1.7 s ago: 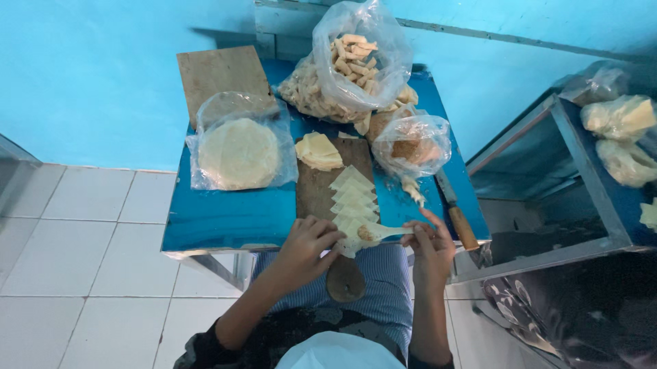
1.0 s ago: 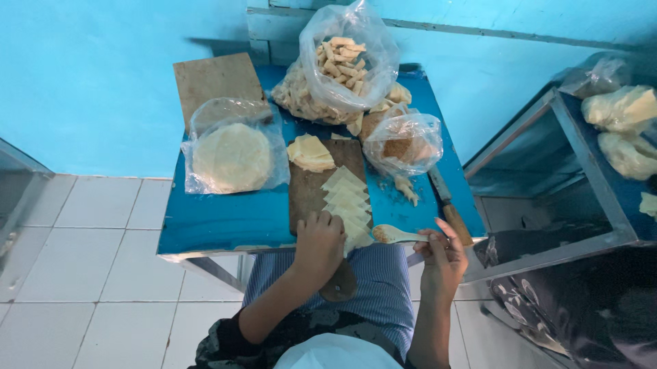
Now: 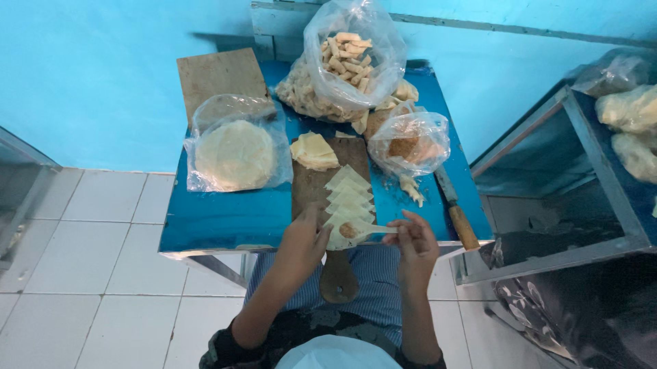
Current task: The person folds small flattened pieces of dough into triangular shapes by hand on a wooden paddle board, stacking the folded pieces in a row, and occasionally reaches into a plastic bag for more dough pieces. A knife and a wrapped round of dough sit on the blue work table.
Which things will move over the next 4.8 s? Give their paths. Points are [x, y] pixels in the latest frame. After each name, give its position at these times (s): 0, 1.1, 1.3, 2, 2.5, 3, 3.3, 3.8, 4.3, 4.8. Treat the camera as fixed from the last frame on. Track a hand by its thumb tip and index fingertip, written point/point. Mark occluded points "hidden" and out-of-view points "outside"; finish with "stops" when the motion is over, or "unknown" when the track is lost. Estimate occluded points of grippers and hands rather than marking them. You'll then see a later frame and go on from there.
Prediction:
small white plastic spoon: [366, 229] [361, 229] [360, 229] [377, 221] [420, 151] [414, 153] stops
left hand: [328, 227]/[322, 207] [328, 239]/[315, 202] [328, 236]/[320, 206] [338, 236]/[334, 211] [341, 240]/[343, 232] [341, 244]/[341, 238] [343, 246]/[343, 239] [344, 244]/[345, 228] [342, 246]/[343, 238] [340, 252]/[343, 239]
right hand: [403, 227]/[405, 212] [397, 231]/[401, 218] [400, 233]/[402, 221] [413, 222]/[421, 209] [439, 163]/[458, 144] [363, 249]/[378, 233] [367, 244]/[379, 229] [354, 243]/[365, 223] [358, 254]/[359, 239] [359, 252]/[357, 233]

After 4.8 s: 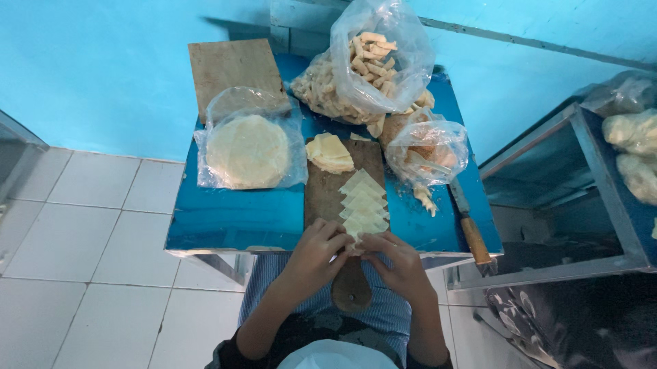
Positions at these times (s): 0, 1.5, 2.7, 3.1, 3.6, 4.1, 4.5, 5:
thin triangular dough wrapper: [356, 244] [357, 241] [353, 237] [352, 235] [352, 233] [351, 229] [348, 214] [360, 218]
left hand: [346, 255]/[350, 242] [347, 242]/[346, 240] [345, 238]/[347, 232] [344, 242]/[345, 235] [343, 240]/[345, 227] [343, 234]/[345, 228] [340, 226]/[340, 210] [362, 226]/[357, 199]
right hand: [365, 257]/[364, 237] [365, 248]/[369, 230] [358, 242]/[358, 217] [358, 240]/[350, 215] [354, 236]/[351, 216] [362, 245]/[360, 223] [359, 220]/[358, 208] [367, 228]/[379, 191]

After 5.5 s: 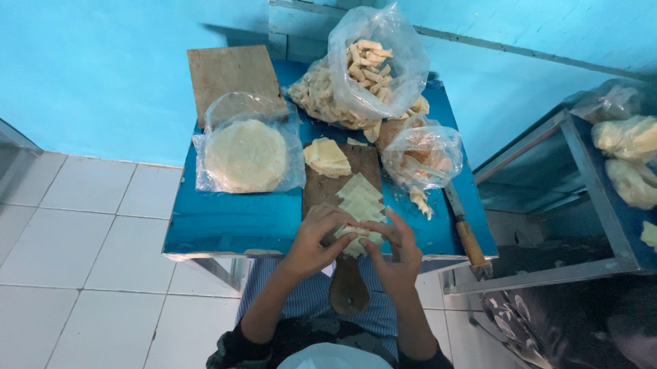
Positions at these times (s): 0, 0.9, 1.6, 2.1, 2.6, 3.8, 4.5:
thin triangular dough wrapper: [356, 232] [356, 250] [358, 252] [359, 255] [361, 255] [365, 265] [431, 182]
left hand: [353, 236]/[353, 223] [355, 254]/[357, 242] [357, 261]/[359, 246] [360, 264]/[362, 248] [357, 263]/[362, 248] [366, 273]/[363, 259] [351, 254]/[346, 231]
right hand: [363, 241]/[389, 209] [362, 258]/[398, 240] [369, 267]/[373, 257] [371, 268]/[372, 253] [377, 266]/[380, 250] [375, 273]/[411, 281] [433, 186]/[483, 199]

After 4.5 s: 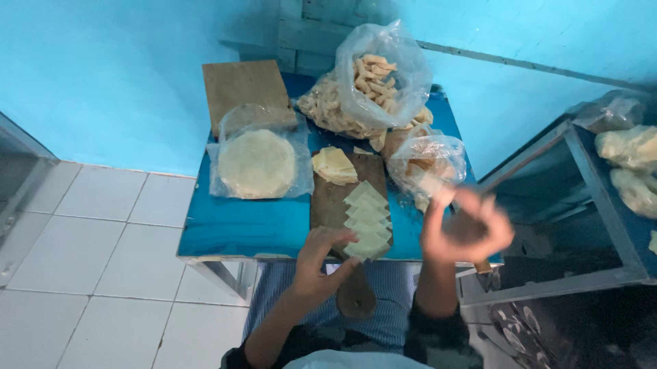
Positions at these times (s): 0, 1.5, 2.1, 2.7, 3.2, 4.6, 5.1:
small white plastic spoon: [426, 172] [430, 168] [446, 178] [379, 242] [375, 241] [430, 171] [430, 171]
left hand: [357, 260]/[352, 237] [344, 248]/[342, 234] [350, 256]/[343, 237] [344, 252]/[338, 245] [347, 246]/[343, 237] [359, 255]/[358, 250] [359, 255]/[358, 248]
right hand: [437, 193]/[486, 204] [440, 170]/[448, 155] [474, 183]/[489, 176] [410, 241]/[419, 234] [407, 246]/[414, 243] [420, 219]/[448, 205] [375, 258]/[396, 234]

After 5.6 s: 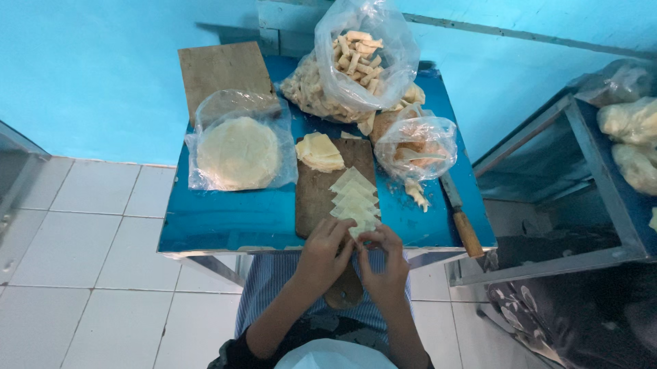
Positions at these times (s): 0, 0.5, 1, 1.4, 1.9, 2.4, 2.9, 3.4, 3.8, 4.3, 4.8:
thin triangular dough wrapper: [358, 235] [355, 240] [357, 238] [356, 236] [356, 233] [355, 234] [356, 232] [355, 229] [354, 226] [354, 224] [352, 210]
left hand: [351, 242]/[352, 227] [349, 252]/[351, 238] [351, 248]/[352, 240] [352, 255]/[349, 244] [348, 239]/[351, 233] [352, 239]/[349, 234] [351, 244]/[351, 236] [347, 238]/[347, 234] [349, 235]/[349, 228] [349, 232]/[349, 227] [345, 222]/[343, 190]
right hand: [359, 246]/[378, 222] [365, 252]/[369, 235] [361, 250]/[375, 226] [360, 243]/[369, 228] [364, 239]/[369, 218] [362, 246]/[365, 233] [365, 236]/[363, 211] [367, 236]/[362, 211] [363, 238]/[359, 219] [363, 233]/[365, 213] [366, 217]/[371, 195]

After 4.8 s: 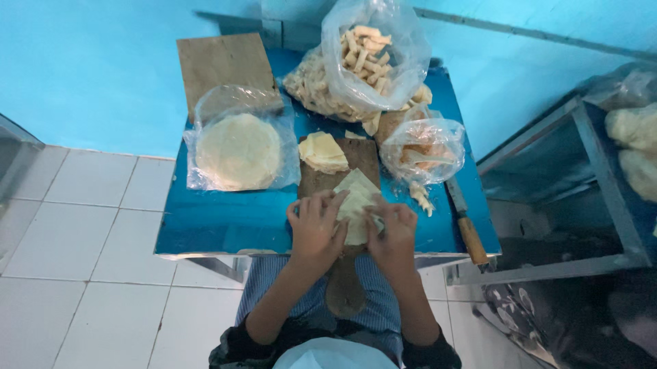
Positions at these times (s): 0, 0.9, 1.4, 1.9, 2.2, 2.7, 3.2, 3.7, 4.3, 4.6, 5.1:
small white plastic spoon: [426, 157] [426, 157] [422, 158] [422, 157] [424, 154] [440, 157] [392, 208] [372, 220] [372, 222] [394, 211] [423, 158]
left hand: [346, 223]/[345, 190] [343, 213]/[328, 185] [340, 215]/[327, 189] [341, 216]/[329, 191] [342, 216]/[330, 193] [341, 238]/[329, 218] [341, 228]/[333, 210] [342, 225]/[340, 215] [344, 227]/[343, 217] [343, 224]/[346, 219] [351, 236]/[353, 230]
right hand: [368, 218]/[374, 196] [430, 151]/[477, 139] [418, 169]/[429, 152] [430, 161]/[438, 144] [427, 156]/[430, 132] [459, 157]/[470, 144] [424, 210]/[431, 196] [407, 225]/[414, 215] [408, 227]/[414, 219] [428, 218]/[437, 211] [412, 202]/[431, 191]

